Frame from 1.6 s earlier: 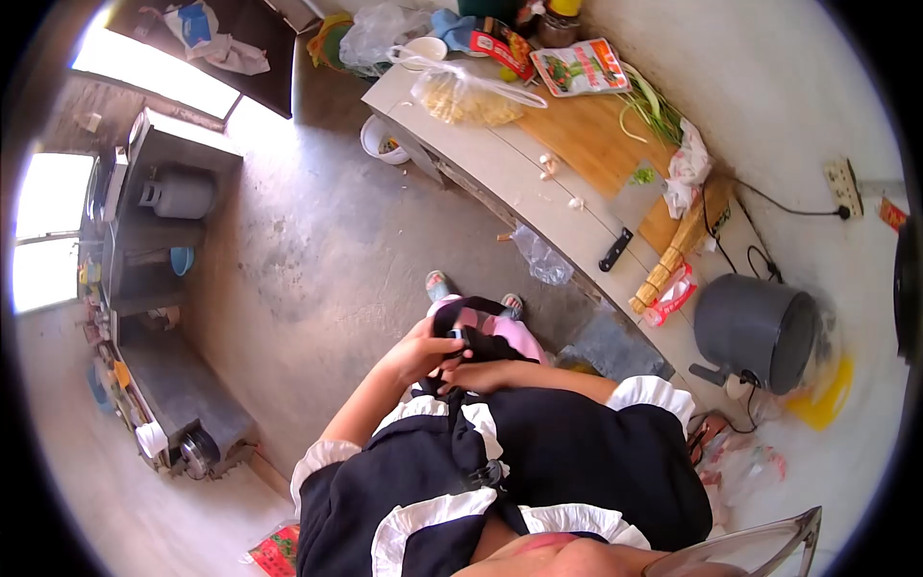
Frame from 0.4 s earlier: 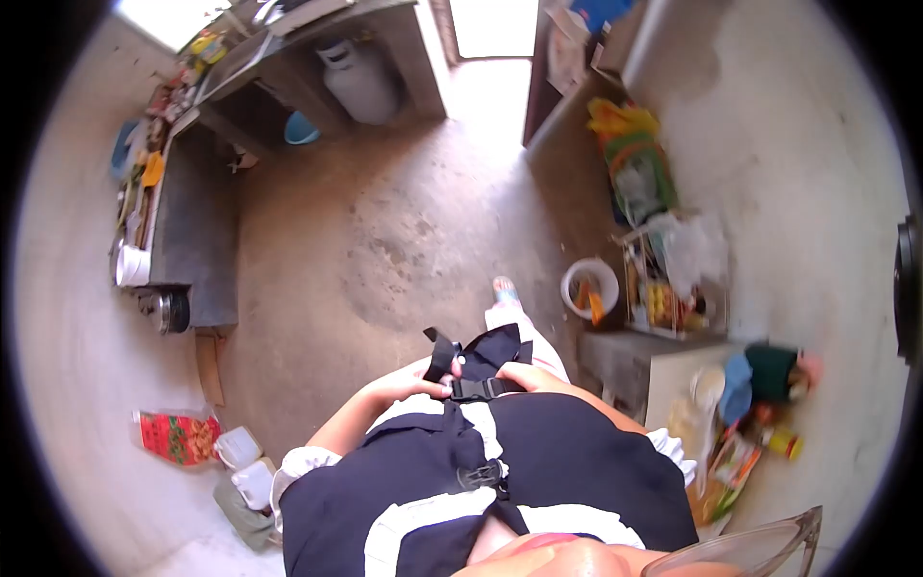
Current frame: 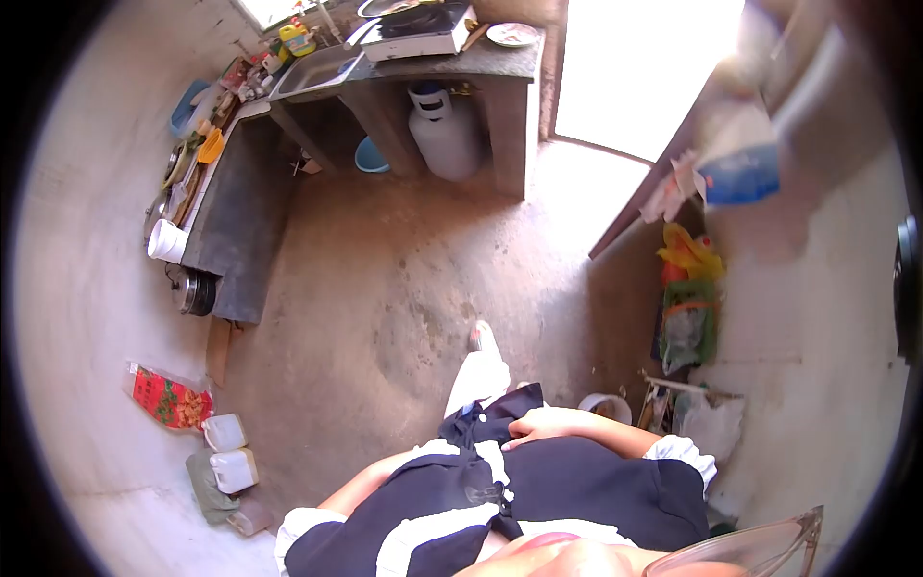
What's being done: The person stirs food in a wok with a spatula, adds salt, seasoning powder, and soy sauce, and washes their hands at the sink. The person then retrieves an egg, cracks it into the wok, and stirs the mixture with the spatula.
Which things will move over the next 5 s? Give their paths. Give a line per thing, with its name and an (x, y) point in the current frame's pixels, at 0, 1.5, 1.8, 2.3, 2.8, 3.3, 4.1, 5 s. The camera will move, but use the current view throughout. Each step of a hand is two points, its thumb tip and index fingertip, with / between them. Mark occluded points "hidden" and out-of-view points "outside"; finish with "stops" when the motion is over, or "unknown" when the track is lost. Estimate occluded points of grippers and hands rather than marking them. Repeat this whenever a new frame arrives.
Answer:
left hand: (439, 453)/(442, 447) (349, 129)/(349, 132) (338, 96)/(337, 100) (346, 25)/(358, 31) (352, 34)/(360, 38) stops
right hand: (504, 450)/(523, 442) outside outside outside outside outside outside outside

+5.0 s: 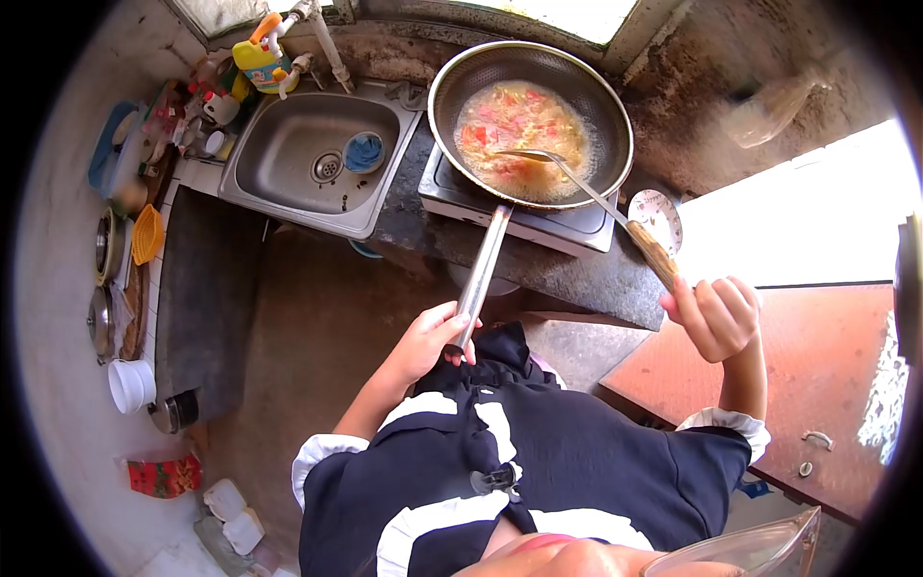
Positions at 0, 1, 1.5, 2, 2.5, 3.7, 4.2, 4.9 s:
metal spatula with wooden handle: (588, 189) (577, 109) (628, 145) (605, 128) (608, 95) (560, 193) (557, 174) (580, 190)
left hand: (466, 316)/(478, 327) (457, 325)/(474, 332) (456, 325)/(474, 331) (460, 323)/(479, 328) (466, 320)/(482, 325) (409, 337)/(428, 342) (291, 329)/(308, 335) (158, 229)/(167, 227)
right hand: (664, 294)/(681, 278) (637, 156)/(649, 146) (727, 148)/(722, 158) (707, 127)/(699, 138) (697, 92)/(696, 108) (571, 300)/(589, 282) (568, 285)/(570, 252) (169, 247)/(168, 239)

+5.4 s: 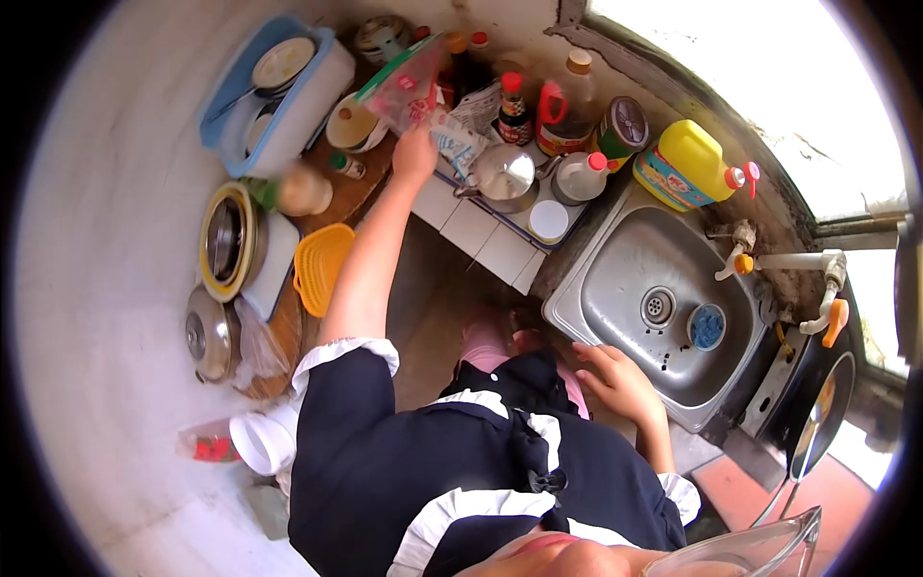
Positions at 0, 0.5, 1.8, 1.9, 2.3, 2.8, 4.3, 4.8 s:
white and blue salt bag: (456, 144) (458, 139) (650, 452) (660, 469) (723, 489) (795, 436) (815, 462) (806, 455)
left hand: (428, 135)/(429, 129) (437, 125)/(434, 120) (646, 484)/(661, 477) (671, 489)/(707, 461) (715, 522)/(735, 494) (794, 457)/(794, 442) (810, 480)/(813, 460) (803, 471)/(803, 454)
right hand: (583, 376)/(580, 345) (521, 321)/(540, 292) (619, 440)/(657, 434) (644, 480)/(675, 472) (701, 522)/(724, 506) (777, 529)/(791, 526) (804, 519)/(798, 521) (807, 511)/(799, 516)

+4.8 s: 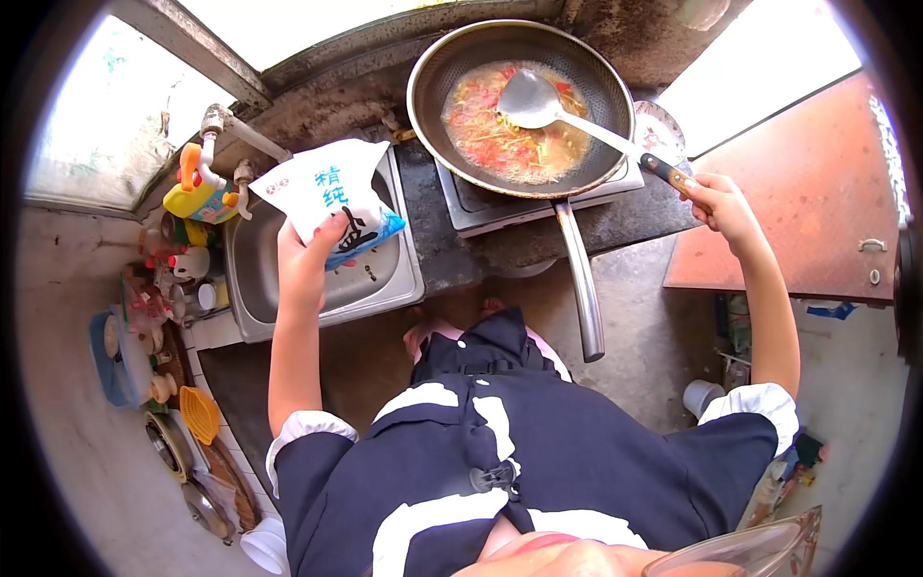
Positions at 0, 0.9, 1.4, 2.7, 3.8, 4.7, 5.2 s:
metal spatula with wooden handle: (603, 134) (595, 135) (589, 133) (577, 181) (363, 207) (572, 179) (590, 176)
white and blue salt bag: (335, 199) (319, 210) (314, 217) (309, 212) (172, 299) (368, 108) (419, 88)
left hand: (339, 215)/(338, 202) (322, 224)/(327, 215) (321, 232)/(322, 220) (315, 228)/(319, 216) (174, 311)/(176, 292) (366, 127)/(362, 114) (411, 107)/(401, 91)
right hand: (687, 183)/(688, 203) (686, 169)/(682, 187) (687, 169)/(685, 190) (674, 225)/(673, 249) (400, 261)/(410, 243) (678, 258)/(658, 273) (700, 241)/(691, 269)

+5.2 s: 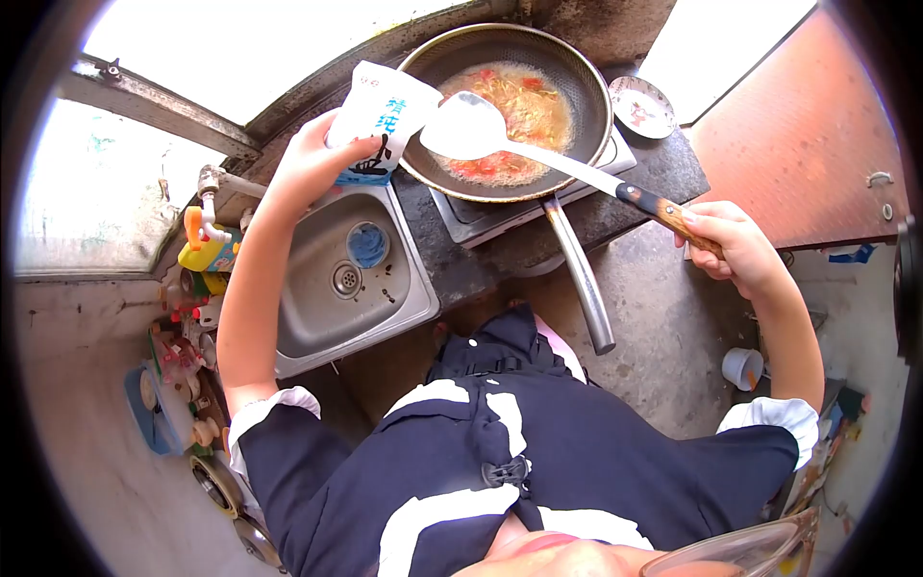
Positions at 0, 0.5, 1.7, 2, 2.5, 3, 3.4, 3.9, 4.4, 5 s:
metal spatula with wooden handle: (570, 167) (572, 163) (580, 160) (580, 159) (581, 157) (582, 155) (582, 153) (582, 152) (583, 153) (461, 252)
white and blue salt bag: (382, 120) (388, 116) (398, 115) (398, 115) (398, 119) (395, 118) (396, 117) (398, 121) (372, 113) (244, 343)
left hand: (377, 141)/(368, 126) (380, 135)/(372, 116) (389, 133)/(374, 118) (388, 130)/(372, 115) (389, 134)/(374, 119) (385, 134)/(371, 118) (385, 132)/(371, 118) (389, 134)/(375, 115) (371, 129)/(362, 119) (250, 347)/(246, 331)
right hand: (687, 214)/(683, 245) (687, 205)/(688, 236) (695, 203)/(698, 234) stops

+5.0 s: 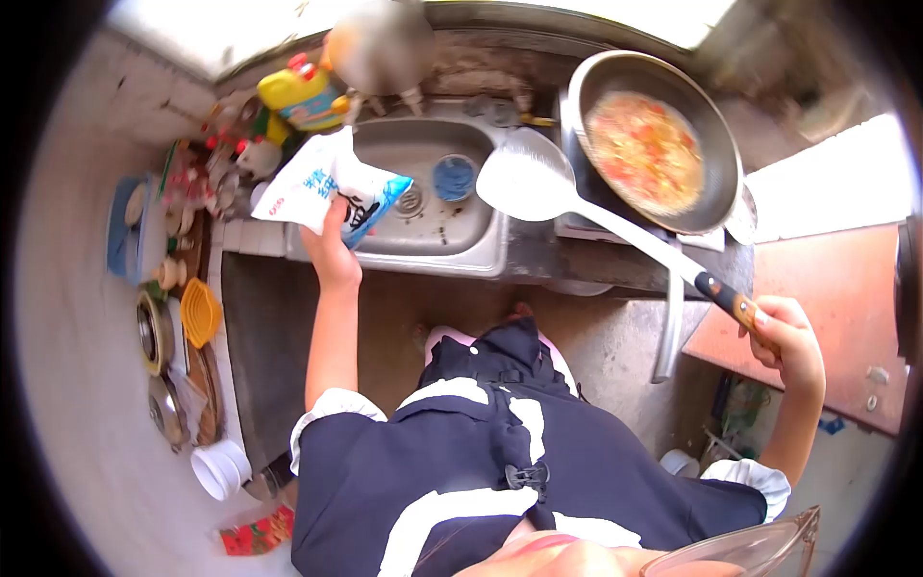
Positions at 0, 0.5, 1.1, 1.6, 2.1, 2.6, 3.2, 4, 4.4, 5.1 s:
metal spatula with wooden handle: (635, 237) (295, 267) (239, 194) (225, 184) (227, 183) (228, 187) (228, 185) (229, 182) (231, 176) (229, 187)
white and blue salt bag: (332, 190) (176, 330) (151, 235) (181, 184) (195, 182) (198, 182) (173, 184) stops
red-orange seasoning packet: hidden hidden hidden hidden hidden hidden hidden (192, 177) (202, 188) (214, 179)
left hand: (335, 198)/(333, 181) (225, 324)/(223, 317) (190, 236)/(188, 236) (217, 188)/(221, 186) (234, 192)/(229, 183) (237, 192)/(233, 184) (203, 192)/(194, 185) (194, 195)/(187, 193) (208, 208)/(205, 198) (224, 195)/(222, 174)
right hand: (760, 313)/(750, 334) (336, 289)/(358, 310) (243, 203)/(258, 223) (191, 227)/(203, 246) (187, 239)/(199, 256) (191, 244)/(202, 262) unknown

